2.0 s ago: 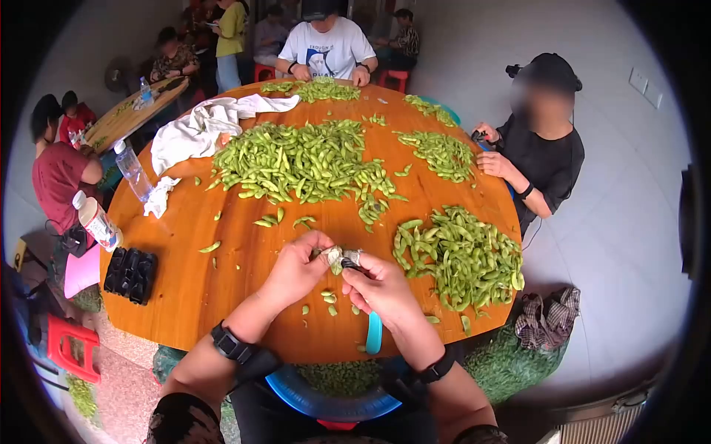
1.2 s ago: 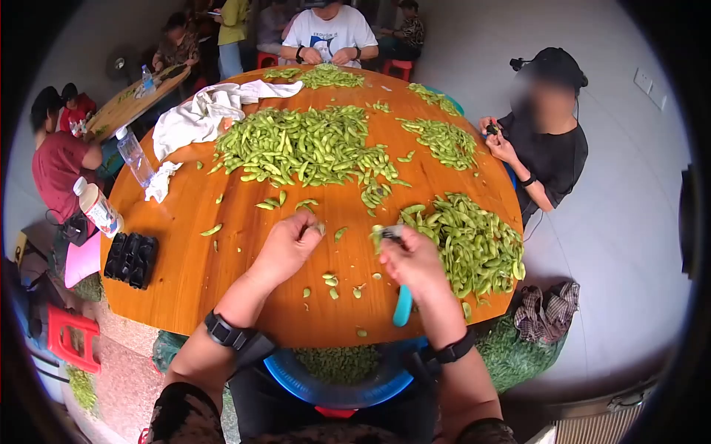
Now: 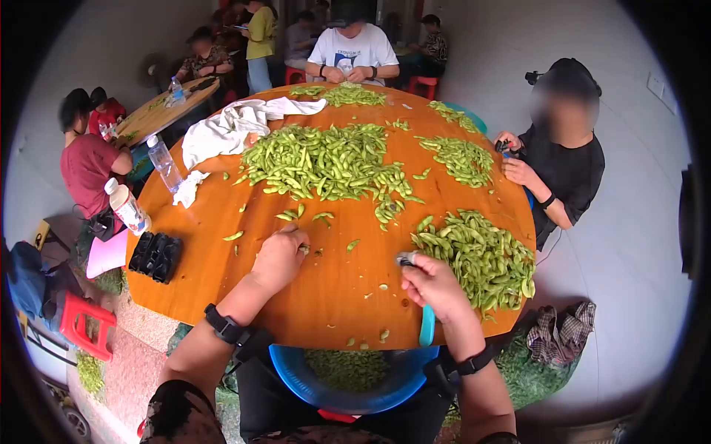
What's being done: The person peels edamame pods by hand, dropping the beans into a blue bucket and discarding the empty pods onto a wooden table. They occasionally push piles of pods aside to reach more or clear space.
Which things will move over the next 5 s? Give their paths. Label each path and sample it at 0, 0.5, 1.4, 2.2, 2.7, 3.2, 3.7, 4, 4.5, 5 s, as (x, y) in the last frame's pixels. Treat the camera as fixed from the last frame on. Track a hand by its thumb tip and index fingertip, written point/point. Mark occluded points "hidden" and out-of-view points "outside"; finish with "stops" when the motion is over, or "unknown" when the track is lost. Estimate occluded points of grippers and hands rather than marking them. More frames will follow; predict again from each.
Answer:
peeling tool with teal handle: (422, 297) (388, 308) (384, 301) (386, 300) (384, 298) (370, 275) (380, 297) (369, 274) (392, 300) (390, 305)
green edamame pod: (301, 246) (358, 261) (354, 255) (354, 250) (352, 257) (348, 249) (346, 248) (349, 252) (356, 260) (356, 264)
left hand: (300, 249)/(307, 242) (351, 269)/(363, 257) (348, 261)/(355, 255) (346, 252)/(351, 245) (343, 250)/(350, 248) (346, 255)/(358, 246) (344, 252)/(359, 247) (343, 253)/(357, 245) (352, 258)/(366, 257) (350, 272)/(351, 262)
right hand: (404, 269)/(399, 265) (367, 274)/(363, 278) (364, 265)/(358, 262) (366, 268)/(359, 263) (360, 271)/(356, 264) (357, 265)/(355, 255) (358, 272)/(355, 267) (356, 268)/(357, 261) (370, 268)/(364, 265) (367, 278)/(364, 275)

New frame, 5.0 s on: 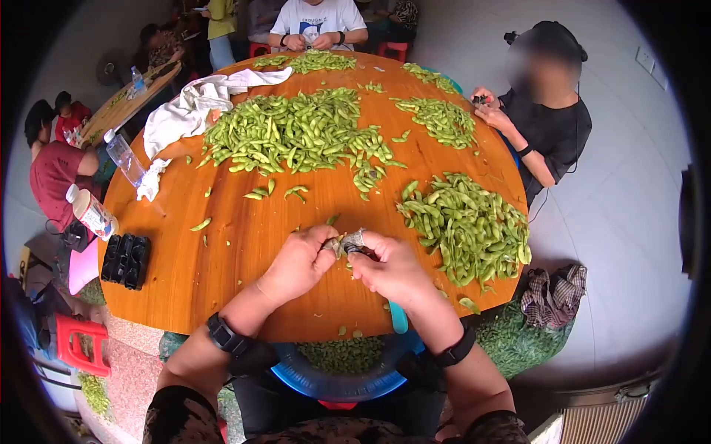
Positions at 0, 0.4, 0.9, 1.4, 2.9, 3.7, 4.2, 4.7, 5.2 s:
peeling tool with teal handle: (382, 286) (367, 257) (361, 258) (386, 259) (415, 276) (378, 326) (409, 302) (419, 297) (396, 278)
curved green edamame pod: (295, 190) (295, 190) (295, 190) (295, 190) (295, 190) (295, 190) (295, 190) (296, 190) (345, 240)
left hand: (332, 252)/(332, 241) (332, 249)/(331, 240) (338, 257)/(337, 253) (337, 251)/(336, 261) (327, 287)/(330, 276) (351, 359)/(359, 351) (341, 249)/(327, 212) (298, 189)/(297, 181) (342, 245)/(354, 231)
right hand: (353, 258)/(348, 254) (355, 250)/(361, 239) (354, 256)/(362, 248) (359, 256)/(359, 250) (377, 268)/(382, 257) (385, 328)/(387, 316) (400, 306)/(395, 289) (405, 303)/(397, 288) (371, 254)/(368, 257)

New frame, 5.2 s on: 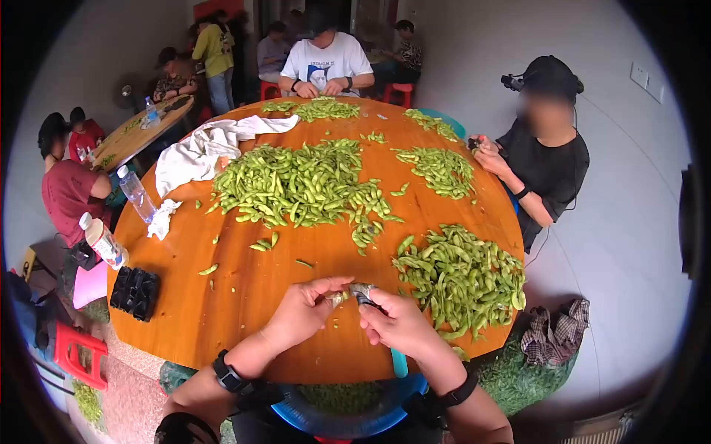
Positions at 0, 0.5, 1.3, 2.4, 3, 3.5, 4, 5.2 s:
peeling tool with teal handle: (386, 331) (383, 331) (376, 334) (394, 334) (384, 334) (386, 341) (452, 329) (381, 348)
curved green edamame pod: (340, 295) (342, 293) (344, 289) (363, 290) (348, 310) (354, 325) hidden hidden
green edamame pod: (258, 248) (258, 248) (258, 248) (258, 248) (258, 248) (258, 248) (258, 248) (354, 302)
left hand: (337, 299)/(348, 287) (333, 301)/(351, 276) (334, 299)/(348, 278) (339, 294)/(349, 291) (338, 299)/(354, 289) (351, 314)/(355, 316) (322, 329)/(331, 317) (341, 312)/(360, 293)
right hand: (362, 310)/(360, 312) (355, 311)/(355, 315) (354, 301)/(347, 294) (385, 297)/(379, 291) (353, 307)/(359, 307) (357, 319)/(364, 323) (440, 305)/(440, 304) (362, 321)/(356, 323)

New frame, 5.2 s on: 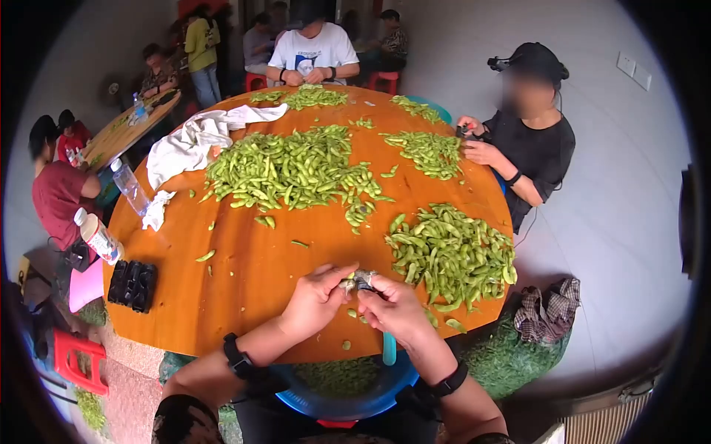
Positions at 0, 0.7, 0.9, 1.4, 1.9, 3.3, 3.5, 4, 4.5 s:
peeling tool with teal handle: (381, 320) (382, 315) (382, 313) (376, 317) (378, 320) (414, 326) (415, 324) (411, 325) (381, 316)
green edamame pod: (270, 222) (270, 222) (270, 222) (270, 222) (270, 222) (270, 222) (270, 222) (294, 239) (354, 277)
thin green pod piece: (300, 244) (300, 244) (300, 244) (300, 244) (300, 244) (326, 250) hidden hidden hidden
left hand: (340, 287)/(357, 267) (337, 270)/(351, 264) (342, 270)/(352, 263) (333, 277)/(347, 271) (333, 281)/(346, 276) (327, 255)/(330, 248) (340, 249)/(350, 234) (296, 241)/(299, 235) (350, 274)/(357, 269)
right hand: (361, 294)/(355, 296) (364, 285)/(355, 280) (362, 288)/(354, 282) (354, 293)/(345, 285) (355, 298)/(347, 290) (396, 301)/(389, 296) (397, 302)/(390, 296) (390, 303)/(384, 299) (358, 296)/(355, 289)

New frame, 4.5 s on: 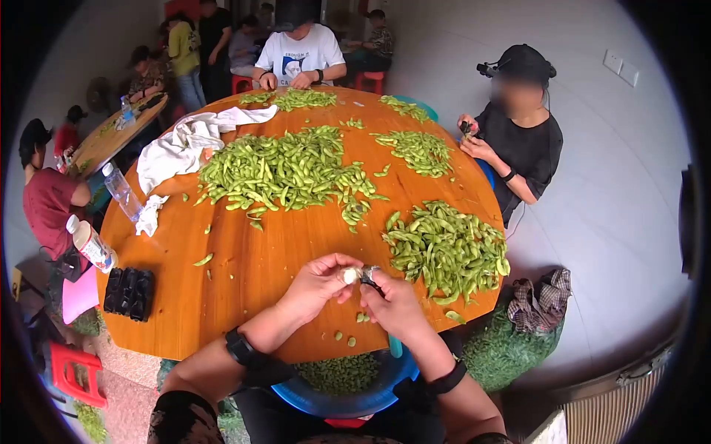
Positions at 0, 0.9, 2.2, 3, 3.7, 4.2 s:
peeling tool with teal handle: (386, 311) (379, 312) (434, 279) (417, 289) (388, 313) (396, 310)
green edamame pod: (358, 274) (348, 274) (421, 266) hidden hidden hidden
green edamame pod: hidden hidden hidden (322, 236) (354, 274) (357, 274)
left hand: (354, 272)/(359, 266) (339, 280)/(354, 256) (348, 302)/(354, 301) (320, 241)/(326, 235) (346, 285)/(357, 263) (351, 273)/(366, 267)
right hand: (362, 292)/(358, 286) (355, 287)/(354, 293) (426, 277)/(423, 272) (402, 286)/(399, 275) (364, 288)/(358, 284) (373, 284)/(366, 284)

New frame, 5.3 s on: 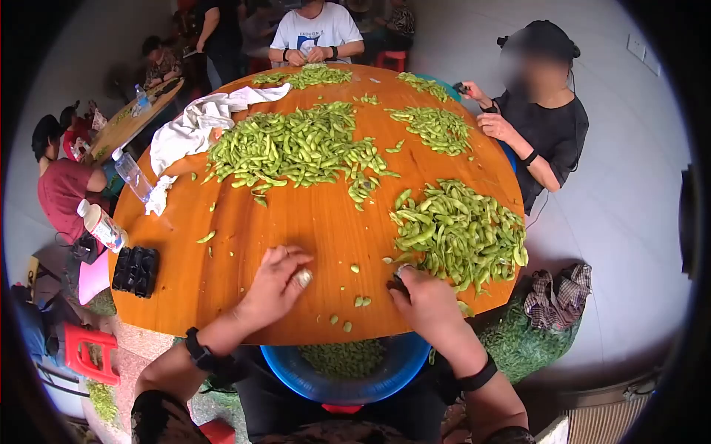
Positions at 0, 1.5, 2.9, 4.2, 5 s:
peeling tool with teal handle: (404, 294) (424, 276) (391, 303) (390, 302) (426, 299)
green edamame pod: hidden (301, 221) (352, 258) (350, 248) hidden
left hand: (303, 275)/(310, 259) (294, 223)/(297, 216) (344, 257)/(357, 252) (346, 264)/(361, 248) (337, 279)/(331, 265)
right hand: (397, 291)/(404, 280) (416, 277)/(418, 268) (365, 271)/(359, 269) (361, 272)/(353, 264) (404, 271)/(398, 268)

